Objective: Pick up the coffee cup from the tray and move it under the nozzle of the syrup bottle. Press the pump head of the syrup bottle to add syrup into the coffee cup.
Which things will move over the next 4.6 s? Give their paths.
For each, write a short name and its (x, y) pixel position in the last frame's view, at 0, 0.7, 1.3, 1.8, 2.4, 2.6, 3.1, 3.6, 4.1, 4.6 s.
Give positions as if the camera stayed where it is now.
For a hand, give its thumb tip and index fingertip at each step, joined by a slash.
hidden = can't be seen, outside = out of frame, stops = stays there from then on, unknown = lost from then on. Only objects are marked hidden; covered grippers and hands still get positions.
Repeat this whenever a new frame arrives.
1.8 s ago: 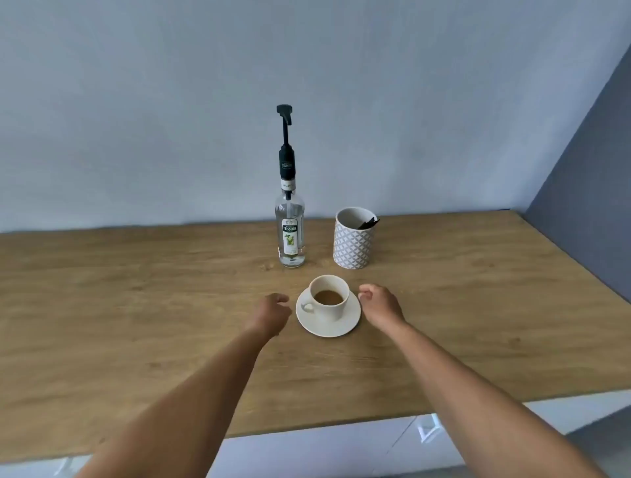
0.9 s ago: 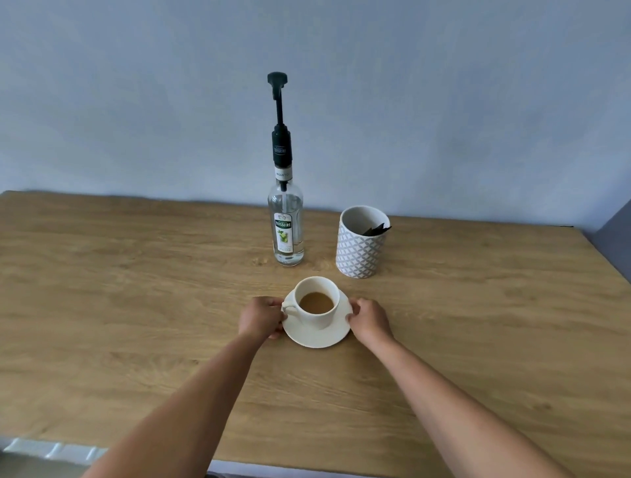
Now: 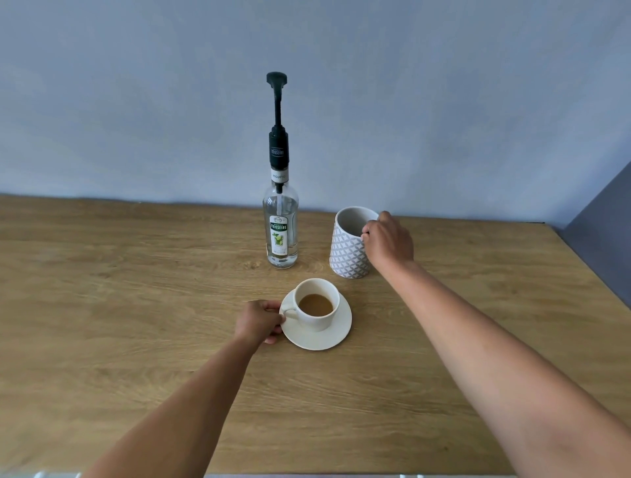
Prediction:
white coffee cup: (317, 304) (317, 304) (317, 304) (317, 304) (317, 304) (317, 304) (316, 304) (299, 255) (282, 204) (273, 174)
dark brown stirring stick: hidden (375, 223) (355, 322) (339, 308) stops
left hand: (279, 321)/(285, 309) (279, 320)/(282, 309) (280, 321)/(282, 310) (278, 321)/(280, 307) (274, 291)/(281, 301) (286, 298)/(287, 309) (293, 304)/(294, 315) (271, 248)/(277, 265) (252, 193)/(260, 211) (240, 159)/(249, 179)
right hand: (368, 231)/(369, 233) (413, 242)/(406, 236) (367, 332)/(360, 337) (350, 331)/(346, 334) (349, 316)/(347, 303) (328, 327)/(336, 287) (318, 328)/(323, 288) (303, 278)/(305, 244) (289, 223)/(292, 189) (305, 35)/(308, 65)

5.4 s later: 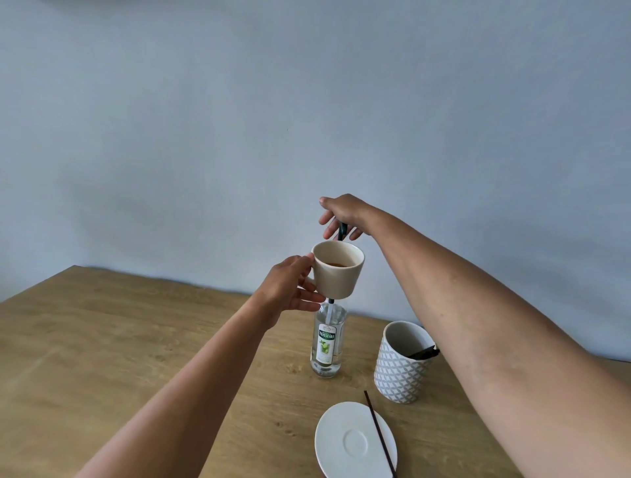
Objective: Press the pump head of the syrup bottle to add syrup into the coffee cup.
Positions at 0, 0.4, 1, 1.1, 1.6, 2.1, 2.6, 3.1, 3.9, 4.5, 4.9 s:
right hand: (323, 201)/(322, 226) (327, 211)/(320, 230) (319, 212)/(323, 230) (317, 213)/(324, 229) (329, 216)/(324, 236) (331, 220)/(322, 239) (318, 215)/(325, 233) (330, 218)/(324, 240) (324, 217)/(326, 235) (311, 204)/(322, 227) (339, 197)/(341, 220)

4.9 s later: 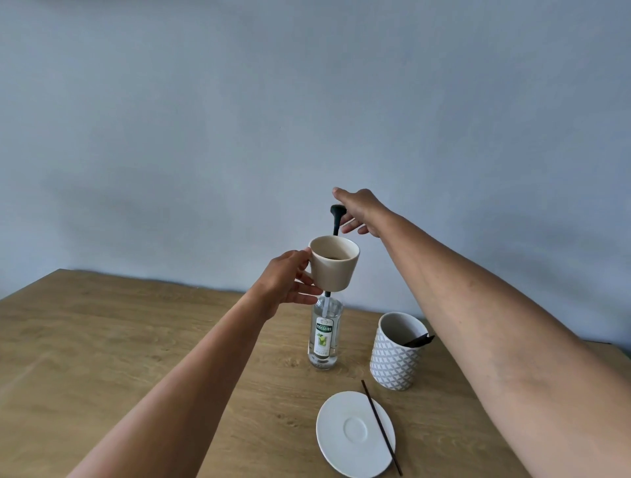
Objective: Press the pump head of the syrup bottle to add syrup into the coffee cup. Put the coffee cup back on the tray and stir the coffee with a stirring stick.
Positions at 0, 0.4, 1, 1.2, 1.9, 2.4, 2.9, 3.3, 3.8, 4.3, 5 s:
white coffee cup: (333, 262) (337, 268) (342, 297) (342, 323) (352, 406) (356, 416) stops
dark brown stirring stick: (382, 427) (382, 427) (382, 427) (382, 427) (382, 427) (382, 427) (382, 427) (388, 422) (415, 372) (385, 396) (360, 397)
left hand: (309, 249)/(310, 268) (313, 255)/(314, 273) (316, 287)/(321, 305) (315, 314)/(320, 330) (325, 400)/(329, 414) (328, 408)/(331, 422) stops
right hand: (335, 193)/(337, 215) (365, 234)/(357, 241) (359, 308)/(354, 276) (354, 343)/(357, 301) (367, 436)/(366, 386) (369, 447)/(371, 397) (384, 436)/(397, 431) (389, 450)/(395, 439) (435, 378)/(428, 374) (401, 383)/(394, 390) (360, 380)/(358, 390)

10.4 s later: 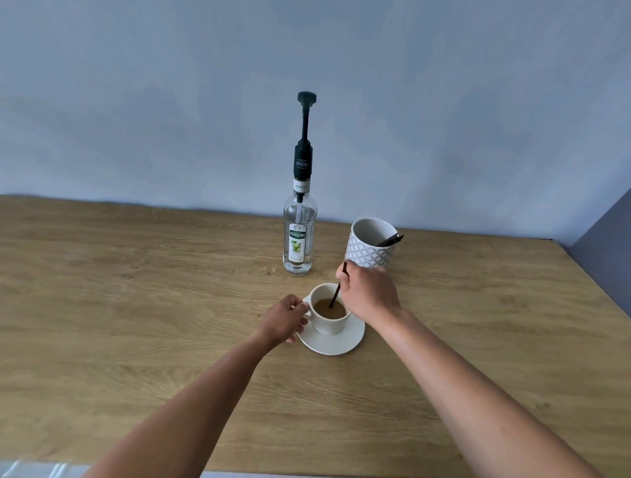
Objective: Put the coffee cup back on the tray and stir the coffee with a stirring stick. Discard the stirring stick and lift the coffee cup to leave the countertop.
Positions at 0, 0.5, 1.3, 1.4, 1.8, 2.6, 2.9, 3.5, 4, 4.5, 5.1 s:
dark brown stirring stick: (338, 287) (337, 290) (334, 291) (331, 289) (336, 293) (335, 289) (355, 292) (347, 290) (364, 269) (268, 362) outside
left hand: (305, 303)/(306, 311) (305, 304)/(306, 311) (305, 303)/(305, 311) (306, 303)/(306, 311) (306, 303)/(306, 311) (305, 303)/(305, 310) (306, 303)/(305, 310) (302, 304)/(302, 305) (207, 351)/(215, 337) (162, 409)/(151, 374) (156, 414)/(152, 376)
right hand: (345, 269)/(344, 277) (343, 273)/(339, 281) (338, 275)/(335, 283) (337, 275)/(332, 282) (339, 277)/(335, 285) (336, 276)/(330, 282) (350, 275)/(352, 282) (351, 278)/(350, 284) (383, 276)/(375, 275) (276, 378)/(269, 384) outside

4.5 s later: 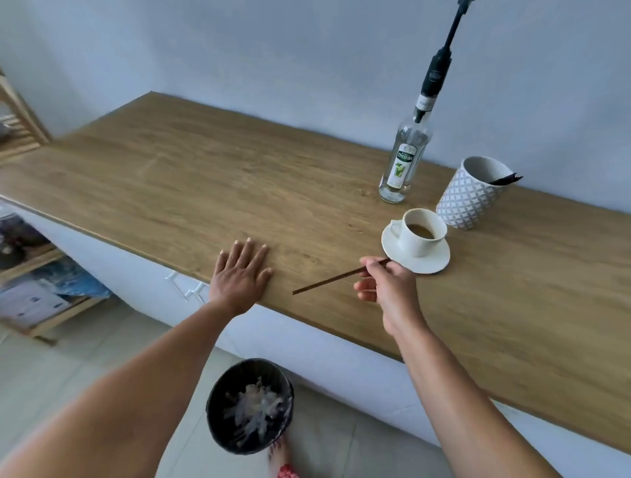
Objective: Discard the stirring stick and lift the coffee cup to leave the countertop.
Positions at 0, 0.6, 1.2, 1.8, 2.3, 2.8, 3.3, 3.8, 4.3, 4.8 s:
dark brown stirring stick: (341, 276) (278, 361) (264, 411) (264, 411) (264, 411) hidden hidden hidden hidden hidden
left hand: (269, 267)/(261, 243) (264, 269)/(262, 245) (263, 270)/(261, 245) (290, 268)/(283, 249) (366, 258)/(362, 243) (380, 243)/(385, 238) (389, 240)/(393, 221) (394, 232)/(399, 223) (399, 232)/(405, 224) (400, 234)/(407, 224)
right hand: (368, 262)/(360, 265) (278, 347)/(272, 346) (276, 364)/(275, 357) (359, 293)/(350, 288) (448, 276)/(452, 265) (450, 262)/(448, 254) (439, 261)/(450, 244) (424, 252)/(440, 224) (429, 252)/(442, 223) (431, 255)/(442, 225)

